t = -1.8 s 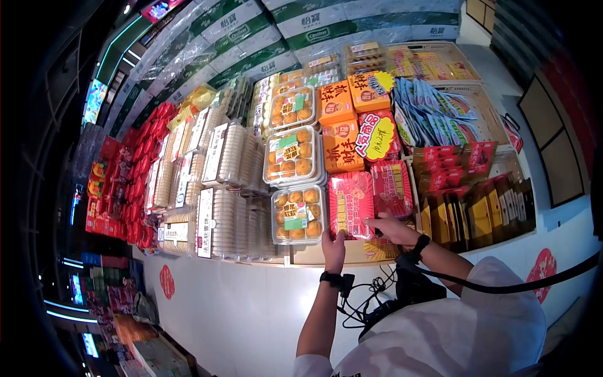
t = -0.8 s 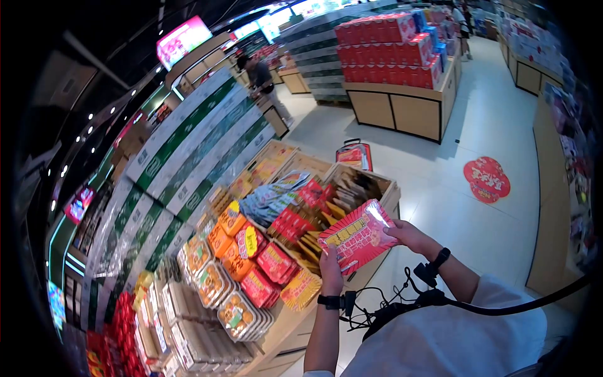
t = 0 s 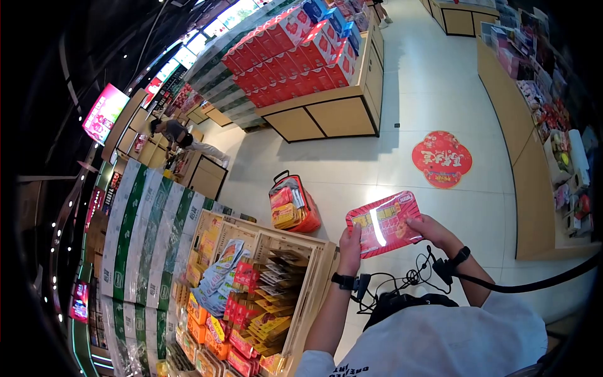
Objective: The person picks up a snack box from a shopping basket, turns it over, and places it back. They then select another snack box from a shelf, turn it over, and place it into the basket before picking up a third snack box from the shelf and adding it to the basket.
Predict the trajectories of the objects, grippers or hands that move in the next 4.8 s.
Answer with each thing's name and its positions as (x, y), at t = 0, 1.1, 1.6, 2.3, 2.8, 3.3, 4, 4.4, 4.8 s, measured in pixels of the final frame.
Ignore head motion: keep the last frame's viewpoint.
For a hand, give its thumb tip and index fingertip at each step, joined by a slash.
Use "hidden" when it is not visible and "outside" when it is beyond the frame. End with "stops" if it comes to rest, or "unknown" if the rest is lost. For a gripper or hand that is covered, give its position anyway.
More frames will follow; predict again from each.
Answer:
red snack box: (384, 224) (311, 119) (272, 117) (251, 154) (256, 172) (275, 186) stops
left hand: (354, 222)/(361, 222) (293, 120)/(299, 121) (265, 129)/(268, 130) (258, 160)/(260, 162) (264, 171)/(266, 173) (282, 184)/(284, 184) (285, 188)/(289, 187) (284, 187)/(290, 184) (290, 184)/(295, 180)
right hand: (407, 216)/(401, 219) (324, 114)/(326, 120) (277, 108)/(279, 111) (245, 149)/(248, 150) (249, 173)/(250, 176) (269, 190)/(271, 193) (274, 193)/(275, 194) (267, 192)/(266, 197) (261, 178)/(259, 180)

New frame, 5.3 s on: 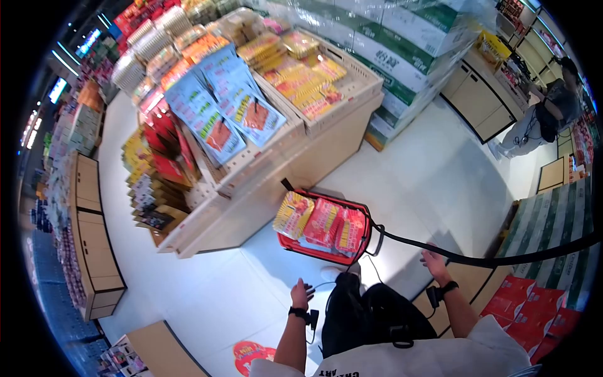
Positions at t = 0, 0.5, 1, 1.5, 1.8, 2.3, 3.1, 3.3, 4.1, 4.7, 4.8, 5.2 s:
left hand: (299, 277)/(306, 282) (261, 330)/(272, 324) (214, 360)/(224, 349) (160, 360)/(166, 351) (136, 346)/(141, 339) (102, 307)/(106, 301) (82, 200)/(88, 199) (84, 177)/(90, 177) (125, 106)/(132, 104) (143, 106)/(148, 98) (144, 106)/(150, 99) (141, 106)/(148, 103)
right hand: (422, 249)/(425, 242) (420, 267)/(421, 257) (340, 294)/(341, 279) (193, 313)/(194, 300) (148, 290)/(150, 280) (112, 242)/(116, 236) (105, 185)/(111, 179) (109, 163)/(115, 158) (131, 118)/(139, 118) (146, 109)/(147, 111) (146, 108)/(148, 110) (140, 107)/(142, 110)

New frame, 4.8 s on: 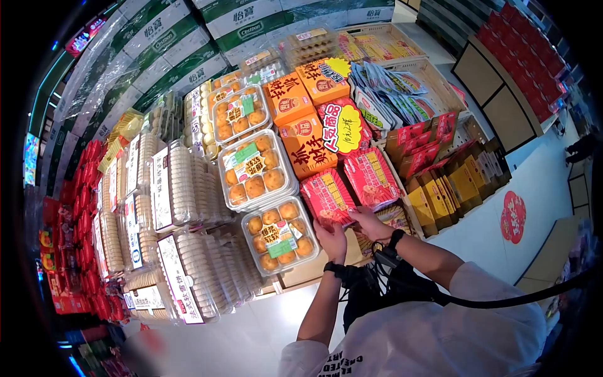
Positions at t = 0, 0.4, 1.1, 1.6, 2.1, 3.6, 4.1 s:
red snack box: (329, 198) (335, 200) (486, 230) (540, 217) (554, 177) (501, 72) (476, 73)
left hand: (336, 221)/(316, 217) (340, 223)/(326, 217) (473, 222)/(475, 220) (538, 203)/(537, 202) (550, 170)/(548, 169) (499, 79)/(497, 80) (481, 83)/(478, 86)
right hand: (349, 209)/(347, 213) (362, 206)/(364, 205) (512, 219)/(505, 215) (548, 227)/(543, 220) (562, 188)/(557, 186) (505, 67)/(502, 66) (474, 67)/(470, 67)

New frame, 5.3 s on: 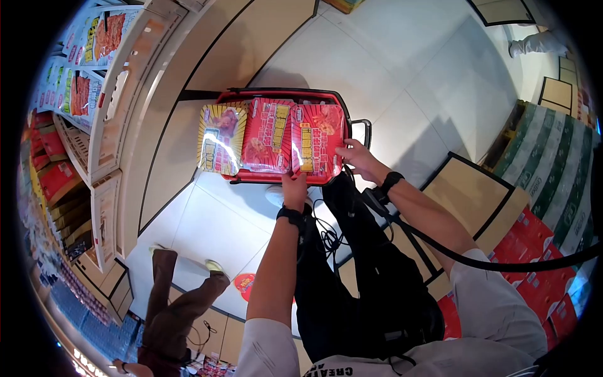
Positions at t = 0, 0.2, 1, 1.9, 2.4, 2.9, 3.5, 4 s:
left hand: (304, 172)/(299, 169) (296, 188)/(296, 186) (217, 282)/(221, 276) (158, 338)/(157, 324) (135, 340)/(134, 330) (90, 317)/(89, 307) (38, 246)/(40, 235) unknown
right hand: (336, 147)/(341, 141) (357, 158)/(363, 149) (403, 260)/(404, 246) (276, 365)/(280, 344) (112, 337)/(106, 319) (56, 285)/(54, 272) (39, 246)/(39, 236) (42, 270)/(44, 254)

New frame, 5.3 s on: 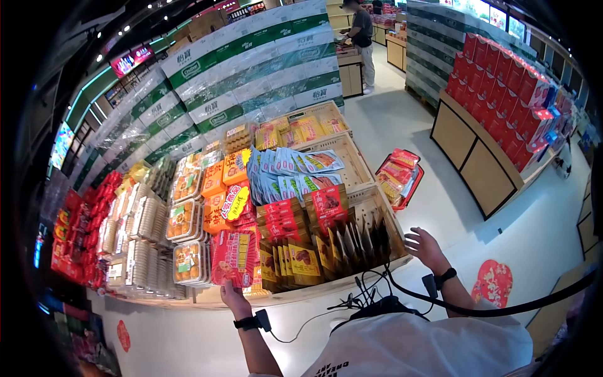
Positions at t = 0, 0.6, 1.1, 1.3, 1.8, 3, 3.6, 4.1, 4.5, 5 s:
red snack box: (233, 258) (420, 205) (478, 195) (476, 185) (472, 153) (402, 158) (395, 171) stops
left hand: (227, 277)/(227, 273) (412, 216)/(411, 209) (466, 183)/(466, 182) (463, 172)/(462, 172) (465, 147)/(462, 145) (409, 166)/(410, 168) (404, 177)/(407, 178) (406, 179)/(410, 181) (420, 198)/(422, 202) (440, 208)/(436, 212)
right hand: (420, 229)/(411, 228) (485, 204)/(475, 204) (499, 192)/(490, 194) (494, 183)/(486, 186) (488, 149)/(483, 151) (401, 142)/(396, 141) (390, 157)/(385, 156) (390, 158)/(384, 157) (407, 148)/(402, 145) (417, 139)/(411, 134)

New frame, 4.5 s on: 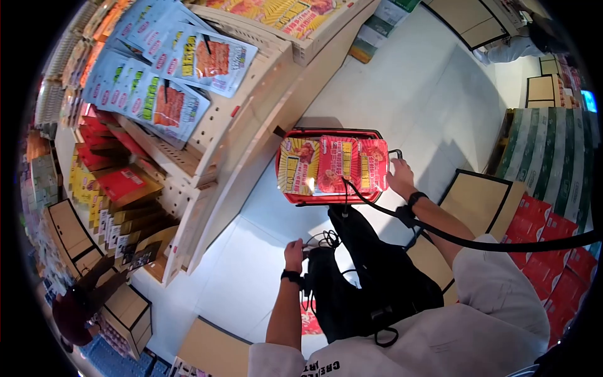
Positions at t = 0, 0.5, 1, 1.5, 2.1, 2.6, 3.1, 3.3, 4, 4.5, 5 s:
red snack box: (83, 110) (83, 110) (83, 110) (83, 110) (83, 110) (83, 110) (83, 110) (83, 110) (82, 110) (80, 109) (60, 127)
left hand: (300, 236)/(301, 237) (242, 305)/(246, 294) (184, 358)/(184, 343) (130, 359)/(129, 348) (88, 313)/(88, 303) (57, 263)/(59, 253) (43, 214)/(47, 207) (48, 186)/(54, 179) (80, 122)/(85, 123) (80, 113)/(82, 118) (61, 133)/(62, 137)
right hand: (388, 170)/(391, 157) (373, 220)/(380, 203) (206, 293)/(198, 278) (115, 283)/(111, 266) (89, 259)/(87, 247) (74, 241)/(73, 232) (69, 194)/(72, 183) (73, 195)/(75, 187) (63, 201)/(66, 197) (61, 224)/(68, 223) (66, 232)/(73, 230)

